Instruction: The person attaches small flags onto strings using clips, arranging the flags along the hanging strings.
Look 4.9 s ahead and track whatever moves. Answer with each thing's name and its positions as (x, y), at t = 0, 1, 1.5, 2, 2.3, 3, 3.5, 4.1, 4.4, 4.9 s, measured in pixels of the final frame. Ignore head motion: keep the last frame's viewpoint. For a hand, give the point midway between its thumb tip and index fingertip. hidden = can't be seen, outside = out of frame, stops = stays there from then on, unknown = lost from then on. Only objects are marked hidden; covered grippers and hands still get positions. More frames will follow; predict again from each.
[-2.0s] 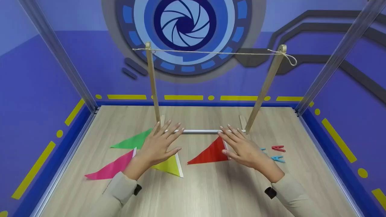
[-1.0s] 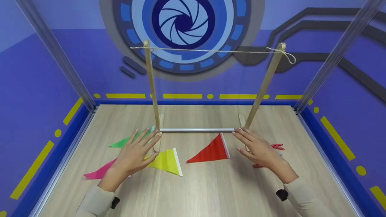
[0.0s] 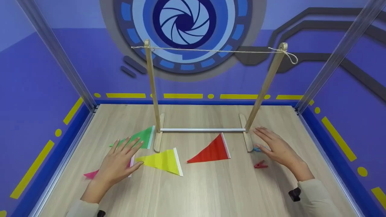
pink triangular flag: (93, 174) (93, 174) (93, 174) (93, 174) (93, 174) (117, 161) (117, 161) (114, 161) (113, 159) (130, 144)
left hand: (145, 154) (138, 169) (137, 169) (137, 169) (137, 169) (134, 167) (134, 167) (132, 165) (131, 160) (129, 148)
right hand: (257, 140) (266, 149) (263, 151) (262, 151) (262, 151) (262, 151) (263, 151) (263, 151) stops

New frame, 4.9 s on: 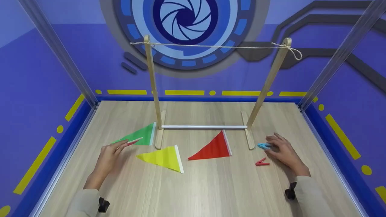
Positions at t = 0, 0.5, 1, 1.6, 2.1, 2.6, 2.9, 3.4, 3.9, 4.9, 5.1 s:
pink triangular flag: (126, 145) (131, 138) (135, 132) (144, 125) (148, 120) (154, 112) (158, 108) (164, 98) (170, 90) (199, 79) (205, 77)
light blue clothespin: (264, 146) (263, 140) (262, 134) (258, 127) (254, 120) (251, 110) (248, 103) (242, 93) (238, 84) (257, 53) (264, 47)
left hand: (130, 145) (132, 140) (137, 133) (146, 125) (154, 116) (160, 107) (164, 102) (170, 92) (176, 85) (203, 72) (209, 70)
right hand: (267, 148) (267, 143) (265, 136) (262, 129) (258, 123) (255, 114) (252, 108) (247, 96) (242, 88) (263, 58) (272, 51)

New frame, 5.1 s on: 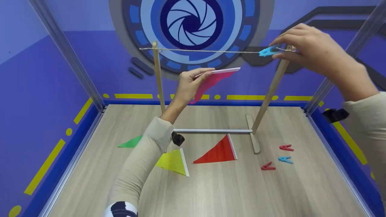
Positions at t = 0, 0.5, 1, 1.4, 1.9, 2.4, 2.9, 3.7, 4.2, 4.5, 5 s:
pink triangular flag: (211, 81) (227, 76) (241, 73) (250, 70) (255, 66) (258, 66) (256, 64) (255, 64) (254, 65) (252, 67) (251, 71)
light blue clothespin: (268, 52) (279, 46) (281, 45) (280, 44) (275, 49) (274, 49) (267, 49) (263, 47) (262, 48) (261, 49) (259, 57)
left hand: (215, 74) (230, 69) (245, 65) (253, 62) (258, 58) (260, 56) (259, 54) (259, 53) (256, 54) (256, 56) (255, 59)
right hand: (276, 56) (287, 47) (289, 45) (289, 43) (283, 47) (282, 48) (273, 48) (267, 52) (264, 51) (263, 49) (259, 63)

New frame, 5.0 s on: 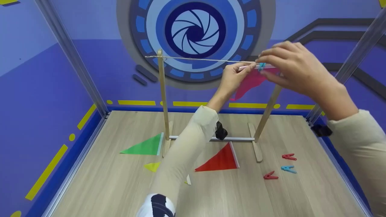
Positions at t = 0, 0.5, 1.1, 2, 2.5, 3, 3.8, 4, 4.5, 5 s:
left hand: (257, 68) (248, 74) (216, 93) (187, 124) (172, 139) (163, 151) (162, 153) (162, 154) stops
right hand: (261, 71) (256, 103) (256, 121) (260, 143) (268, 158) (270, 172) (273, 175) stops

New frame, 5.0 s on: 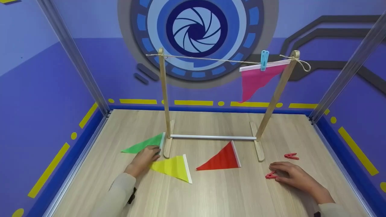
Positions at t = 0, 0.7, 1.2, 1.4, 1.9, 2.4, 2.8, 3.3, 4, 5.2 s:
green triangular flag: (149, 143) (148, 145) (155, 144) (155, 144) (156, 143) (158, 143) (158, 142) (167, 144) (177, 132) (191, 115)
red clothespin: (271, 175) (271, 175) (271, 175) (272, 175) (271, 173) (270, 166) (266, 159) (260, 149) (255, 141) (247, 127)
left hand: (163, 155) (162, 153) (155, 143) (155, 141) (157, 137) (155, 137) (154, 134) (161, 135) (171, 126) (181, 106)
right hand: (273, 175) (273, 175) (273, 175) (273, 175) (274, 174) (273, 168) (270, 162) (264, 153) (261, 145) (251, 131)

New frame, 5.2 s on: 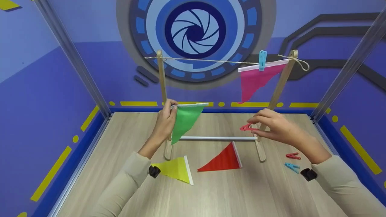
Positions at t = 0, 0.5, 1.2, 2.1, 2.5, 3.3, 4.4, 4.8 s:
green triangular flag: (186, 118) (196, 107) (206, 102) (220, 97) (224, 91) (228, 82) (229, 77) (229, 75)
red clothespin: (247, 128) (247, 113) (249, 98) (249, 78) (248, 73) (249, 62) (244, 57) (243, 57)
left hand: (181, 108) (192, 101) (202, 95) (215, 88) (220, 82) (223, 73) (226, 66) (227, 65)
right hand: (251, 131) (253, 118) (256, 102) (255, 82) (254, 76) (254, 66) (250, 58) (248, 57)

